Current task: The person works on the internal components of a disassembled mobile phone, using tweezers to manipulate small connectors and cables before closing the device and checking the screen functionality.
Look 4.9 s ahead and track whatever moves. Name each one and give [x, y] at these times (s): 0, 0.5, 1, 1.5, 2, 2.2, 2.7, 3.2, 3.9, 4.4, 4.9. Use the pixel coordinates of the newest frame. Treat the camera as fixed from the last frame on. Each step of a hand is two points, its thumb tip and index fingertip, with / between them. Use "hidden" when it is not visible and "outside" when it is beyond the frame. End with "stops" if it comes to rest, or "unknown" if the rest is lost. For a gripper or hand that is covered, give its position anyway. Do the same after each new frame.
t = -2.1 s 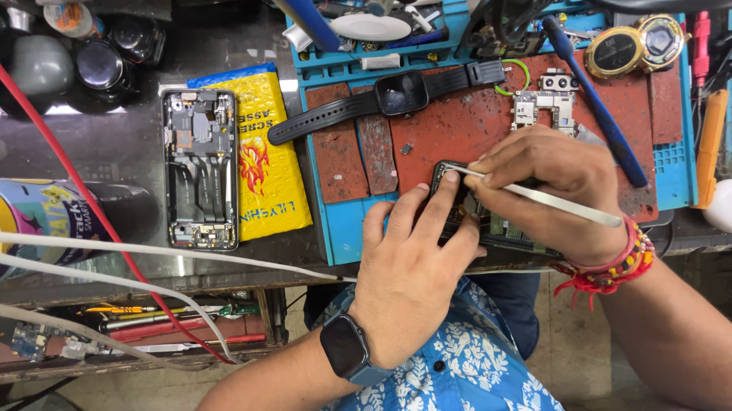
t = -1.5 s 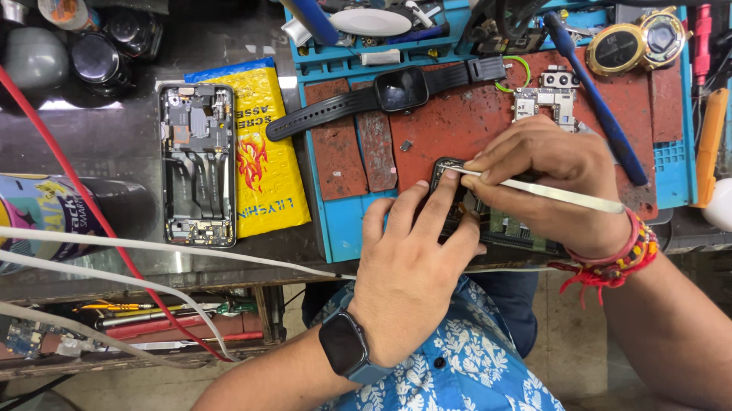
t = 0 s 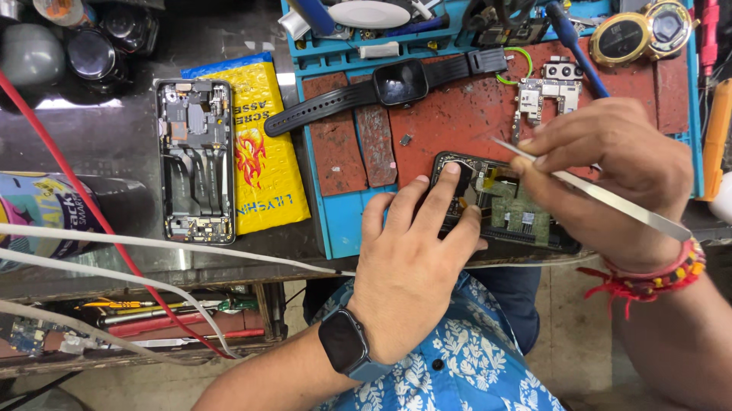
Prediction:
metal tweezers: [590, 190] [559, 198] [666, 249] [671, 216] [661, 228] [631, 231] [618, 225] [615, 225] [585, 218] [563, 219] [557, 218]
right hand: [514, 163]/[537, 166] [524, 183]/[530, 170] [613, 206]/[598, 191] [640, 200]/[653, 203] [601, 210]/[630, 217] [581, 219]/[604, 216] [565, 218]/[588, 210] [557, 208]/[579, 206] [533, 202]/[550, 198] [518, 204]/[525, 193] [519, 205]/[522, 191]

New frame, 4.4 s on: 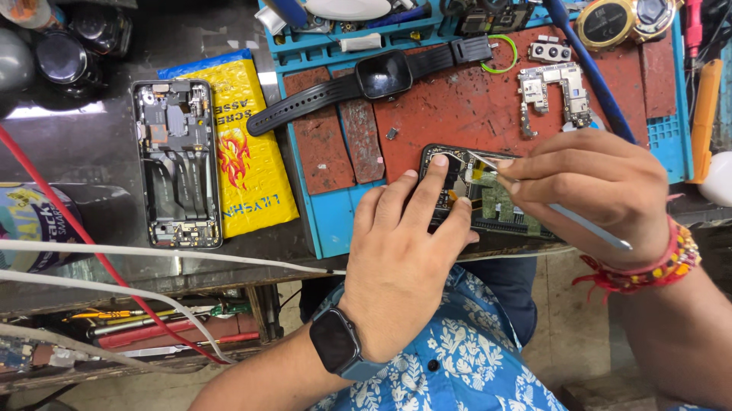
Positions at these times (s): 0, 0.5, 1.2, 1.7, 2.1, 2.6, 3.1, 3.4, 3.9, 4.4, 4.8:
metal tweezers: [554, 205] [548, 205] [537, 196] [542, 194] [614, 246] [703, 308] [656, 305] [644, 321] [635, 318] [625, 308] [635, 313]
right hand: [508, 192]/[514, 181] [509, 193]/[511, 179] [497, 186]/[505, 174] [497, 184]/[508, 173] [587, 346]/[614, 337] [635, 276]/[671, 289] [599, 251]/[623, 273] [589, 266]/[612, 285] [588, 262]/[605, 287] [581, 250]/[604, 274] [587, 259]/[612, 282]

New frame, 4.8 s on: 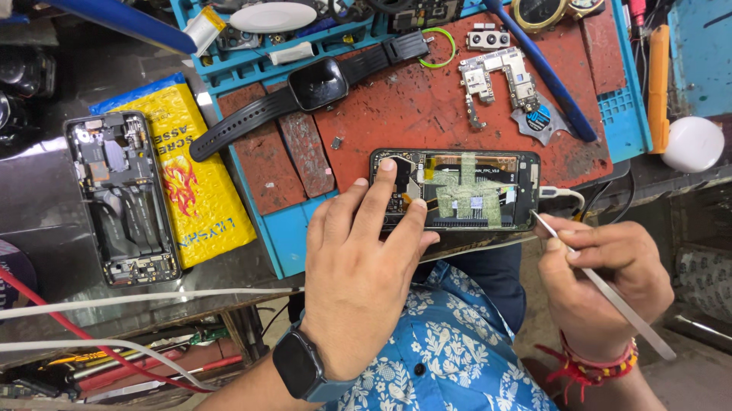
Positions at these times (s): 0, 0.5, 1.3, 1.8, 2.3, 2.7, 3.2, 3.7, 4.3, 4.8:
metal tweezers: [603, 287] [609, 296] [604, 295] [614, 282] [614, 282] [607, 270] [603, 280] [644, 289] [563, 257] [618, 258]
white charging cable: [286, 291] [286, 291] [286, 291] [286, 291] [286, 291] [286, 291] [286, 291] [286, 291] [284, 293] [328, 269]
right hand: [552, 239]/[578, 258] [554, 250]/[577, 268] [552, 247]/[573, 271] [560, 241]/[583, 261] [557, 238]/[580, 261] [556, 230]/[581, 248] [552, 232]/[574, 255] [584, 231]/[590, 223] [536, 227]/[542, 211] [589, 242]/[606, 236]

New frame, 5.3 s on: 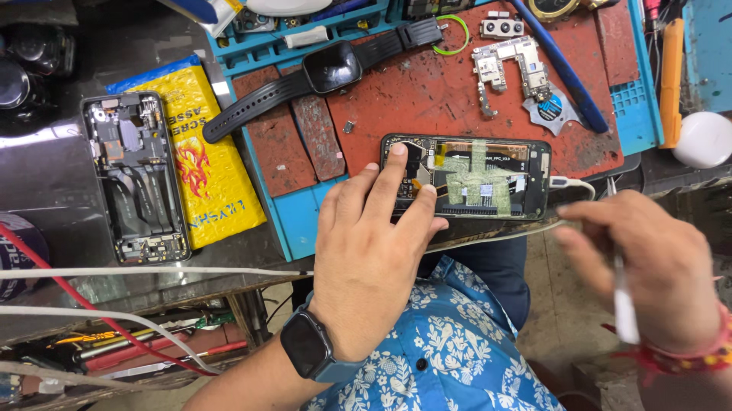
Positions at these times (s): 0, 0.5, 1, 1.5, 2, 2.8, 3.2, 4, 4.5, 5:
metal tweezers: [620, 268] [573, 250] [630, 197] [628, 130] [587, 114] [646, 180] [638, 259] [452, 275] [435, 278] [420, 282]
opened phone with green tape: [465, 177] [464, 176] [493, 144] [493, 97] [488, 92] [498, 93] stops
left hand: [442, 226]/[426, 188] [441, 224]/[425, 186] [460, 178]/[441, 162] [482, 84]/[436, 79] [473, 68]/[422, 74] [479, 70]/[432, 53] [480, 69]/[416, 87] [479, 73]/[421, 83] [487, 76]/[432, 77] [481, 70]/[428, 55]
right hand: [564, 235]/[571, 215] [535, 225]/[541, 193] [573, 180]/[578, 149] [575, 122]/[586, 69] [566, 116]/[568, 73] [614, 122]/[666, 64] [635, 202]/[636, 147] [441, 234]/[408, 201] [429, 220]/[421, 156] [403, 261]/[359, 244]

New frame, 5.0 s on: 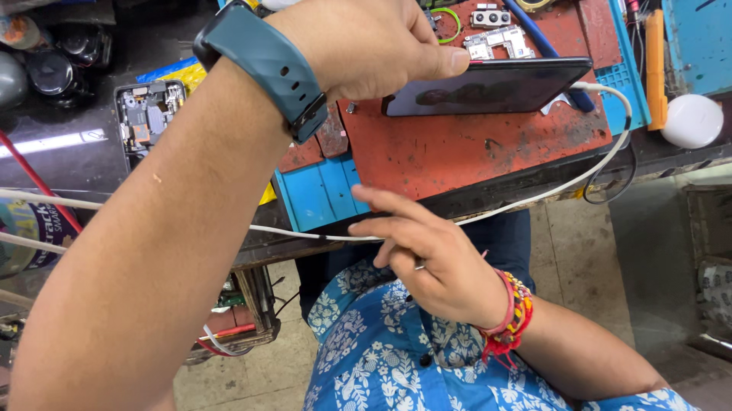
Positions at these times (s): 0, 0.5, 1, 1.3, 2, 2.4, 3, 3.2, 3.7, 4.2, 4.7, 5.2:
metal tweezers: [421, 266] [504, 219] [444, 254] [470, 249] [502, 198] [541, 197] [535, 198] [533, 197] [528, 199] [518, 214] [528, 217] [532, 222]
opened phone with green tape: [485, 87] [486, 86] [486, 86] [485, 85] [484, 86] [485, 87] [484, 86] [482, 87] [481, 88] [481, 87] [484, 90] [490, 129]
left hand: [466, 62]/[422, 58] [466, 62]/[421, 69] [463, 62]/[419, 64] [463, 63]/[418, 68] [463, 64]/[417, 68] [461, 64]/[416, 71] [461, 64]/[418, 69] [461, 65]/[418, 68] [458, 65]/[417, 71] [459, 64]/[416, 75] [465, 70]/[419, 80] [456, 151]/[437, 145]
right hand: [405, 248]/[363, 229] [465, 191]/[461, 130] [414, 232]/[375, 221] [450, 203]/[419, 180] [494, 184]/[472, 164] [525, 180]/[504, 153] [521, 180]/[500, 154] [519, 178]/[498, 153] [515, 179]/[494, 156] [506, 193]/[484, 172] [513, 199]/[491, 181] [552, 178]/[585, 154]

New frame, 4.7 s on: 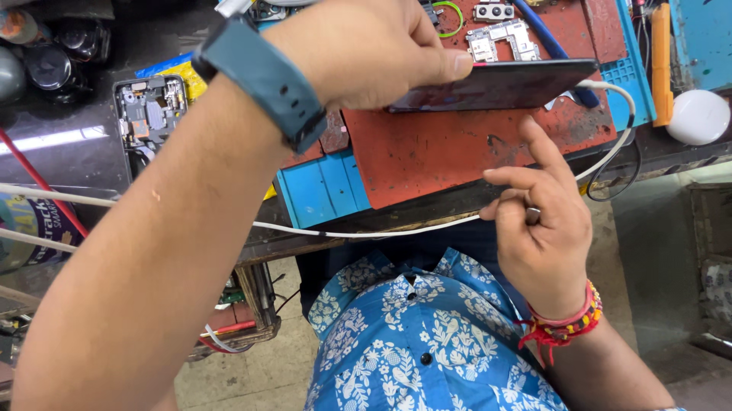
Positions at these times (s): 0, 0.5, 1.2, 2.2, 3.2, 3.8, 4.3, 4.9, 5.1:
metal tweezers: [533, 215] [537, 220] [542, 227] [534, 228] hidden hidden [536, 94] [542, 91] [581, 73]
opened phone with green tape: [491, 86] [496, 125] [470, 154] [470, 158] [505, 96] [487, 80] [476, 80] [473, 82] [479, 81]
left hand: [471, 65]/[424, 75] [461, 148]/[442, 141] [441, 203]/[435, 171] [438, 208]/[433, 174] [369, 138]/[376, 112] [441, 54]/[446, 38] [441, 46]/[451, 34] [439, 46]/[447, 38] [440, 50]/[447, 39]
right hand: [518, 197]/[496, 178] [559, 176]/[592, 152] [512, 196]/[527, 180] [513, 203]/[522, 185] [564, 107]/[559, 89] [555, 65]/[547, 43] [518, 71]/[498, 50] [532, 67]/[502, 45] [558, 56]/[542, 30]

